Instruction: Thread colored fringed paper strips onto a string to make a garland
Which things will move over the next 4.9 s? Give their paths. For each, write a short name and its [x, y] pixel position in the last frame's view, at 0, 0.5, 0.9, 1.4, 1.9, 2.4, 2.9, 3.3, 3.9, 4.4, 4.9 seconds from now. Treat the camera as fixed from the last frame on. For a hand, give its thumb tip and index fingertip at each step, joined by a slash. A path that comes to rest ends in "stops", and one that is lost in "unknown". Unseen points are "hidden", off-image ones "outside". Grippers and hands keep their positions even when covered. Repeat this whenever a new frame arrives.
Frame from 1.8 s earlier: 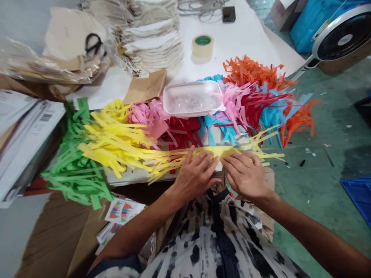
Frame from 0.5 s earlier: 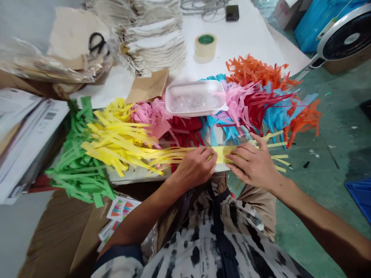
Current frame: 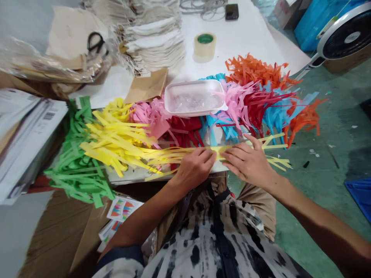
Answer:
left hand: [214, 160]/[217, 154] [202, 156]/[198, 159] [202, 152]/[197, 156] [210, 162]/[218, 157] [210, 163]/[215, 160] [217, 156]/[216, 154] [204, 150]/[201, 153] [204, 150]/[199, 155] [184, 151]/[190, 151] [214, 151]/[212, 153] [211, 150]/[206, 151]
right hand: [226, 162]/[223, 156] [232, 153]/[235, 155] [230, 151]/[236, 154] [230, 161]/[218, 159] [233, 157]/[232, 157] [229, 152]/[229, 152] [230, 148]/[232, 150] [229, 148]/[233, 150] [233, 156]/[225, 154] [228, 151]/[227, 150] [229, 147]/[230, 148]

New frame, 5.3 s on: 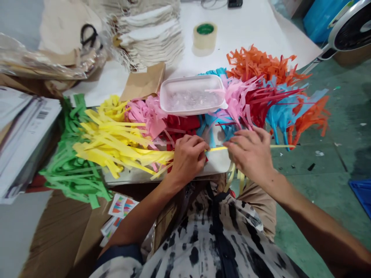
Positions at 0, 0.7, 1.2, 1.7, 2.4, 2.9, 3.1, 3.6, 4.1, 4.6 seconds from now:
yellow fringed paper strip: [217, 149] [212, 160] [215, 166] [202, 180] [185, 167] [175, 157] [171, 157] [168, 158] [181, 150] [188, 156]
left hand: [203, 151]/[208, 149] [210, 162]/[209, 161] [215, 171]/[218, 169] [214, 182]/[209, 180] [201, 145]/[197, 149] [180, 132]/[175, 123] [175, 134]/[176, 129] [169, 134]/[172, 135] [180, 151]/[183, 148] [192, 161]/[197, 158]
right hand: [230, 149]/[226, 147] [223, 162]/[219, 165] [228, 162]/[222, 165] [222, 161]/[211, 162] [194, 133]/[193, 138] [185, 100]/[184, 103] [187, 99]/[187, 99] [182, 116]/[178, 119] [191, 147]/[185, 150] [202, 158]/[203, 164]

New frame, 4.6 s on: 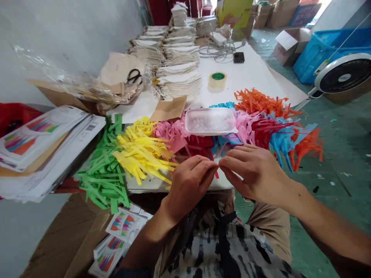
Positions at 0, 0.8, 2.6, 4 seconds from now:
yellow fringed paper strip: [213, 166] [214, 174] hidden [251, 119]
left hand: [217, 169]/[221, 167] [227, 175]/[227, 167] [123, 172]/[118, 161] [119, 162]/[119, 151]
right hand: [225, 166]/[225, 172] [229, 170]/[231, 175] [72, 262]/[76, 268] [131, 158]/[135, 161]

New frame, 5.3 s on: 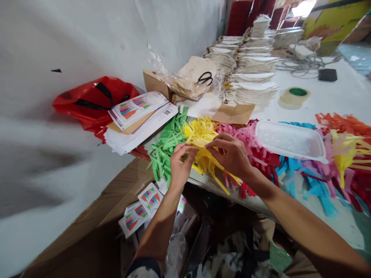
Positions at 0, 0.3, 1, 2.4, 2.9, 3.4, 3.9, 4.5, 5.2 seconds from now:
yellow fringed paper strip: [201, 142] [200, 143] [315, 165] [295, 206] [317, 211] [314, 213] [310, 213] [299, 204] [301, 203]
left hand: [197, 149]/[197, 150] [195, 151]/[197, 150] [286, 177]/[301, 167] [271, 184]/[267, 162] [297, 232]/[316, 226] [312, 233]/[321, 234] [292, 219]/[296, 219] [281, 198]/[276, 196] [289, 194]/[292, 186]
right hand: [209, 147]/[205, 149] [209, 149]/[206, 152] [352, 162]/[354, 168] [325, 209]/[315, 188] [346, 211]/[334, 183] [331, 244]/[316, 225] [338, 240]/[324, 231] [323, 213]/[323, 212] [318, 212]/[322, 213]

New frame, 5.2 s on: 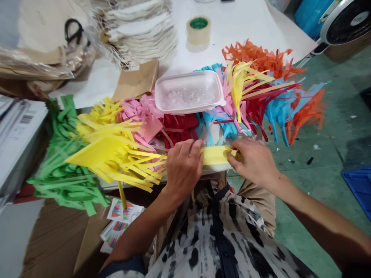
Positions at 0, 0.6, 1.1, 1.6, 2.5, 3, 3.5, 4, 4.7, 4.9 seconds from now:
yellow fringed paper strip: [216, 155] [226, 155] [215, 156] [223, 154] [224, 161] [219, 160] [219, 159] [224, 161] [220, 161] [223, 160]
left hand: [202, 155]/[203, 146] [227, 180]/[229, 163] [197, 172]/[199, 166] [217, 169]/[226, 161] [213, 169]/[216, 165] [206, 159]/[203, 163] [206, 159]/[203, 159] [204, 173]/[216, 168] [203, 172]/[212, 169] [220, 167]/[220, 164]
right hand: [230, 154]/[234, 153] [284, 132]/[282, 122] [235, 172]/[227, 162] [237, 161]/[229, 163] [236, 165]/[233, 164] [233, 156]/[237, 157] [232, 156]/[236, 154] [266, 168]/[250, 164] [232, 165]/[227, 164] [234, 161]/[229, 160]

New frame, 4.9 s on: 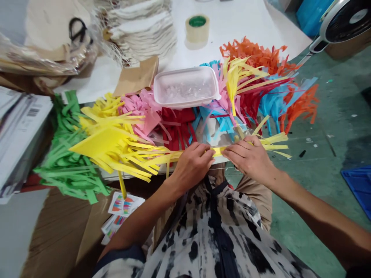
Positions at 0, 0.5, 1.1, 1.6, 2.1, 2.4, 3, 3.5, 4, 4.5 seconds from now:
yellow fringed paper strip: [218, 151] [216, 149] [213, 150] [211, 150] [216, 149] [215, 149] [214, 149] [212, 149] [210, 157] [202, 163]
left hand: [215, 158]/[215, 156] [205, 153]/[202, 154] [203, 149]/[203, 147] [188, 155]/[194, 152] [212, 151]/[210, 151] [206, 149]/[203, 149] [204, 147]/[200, 149] [199, 151]/[207, 150] [205, 160]/[205, 156] [206, 170]/[209, 174]
right hand: [229, 152]/[224, 152] [227, 150]/[229, 151] [224, 146]/[227, 147] [229, 153]/[226, 152] [224, 149]/[224, 149] [224, 148]/[226, 148] [225, 145]/[231, 148] [225, 152]/[218, 152] [217, 155]/[216, 157] [213, 161]/[201, 160]

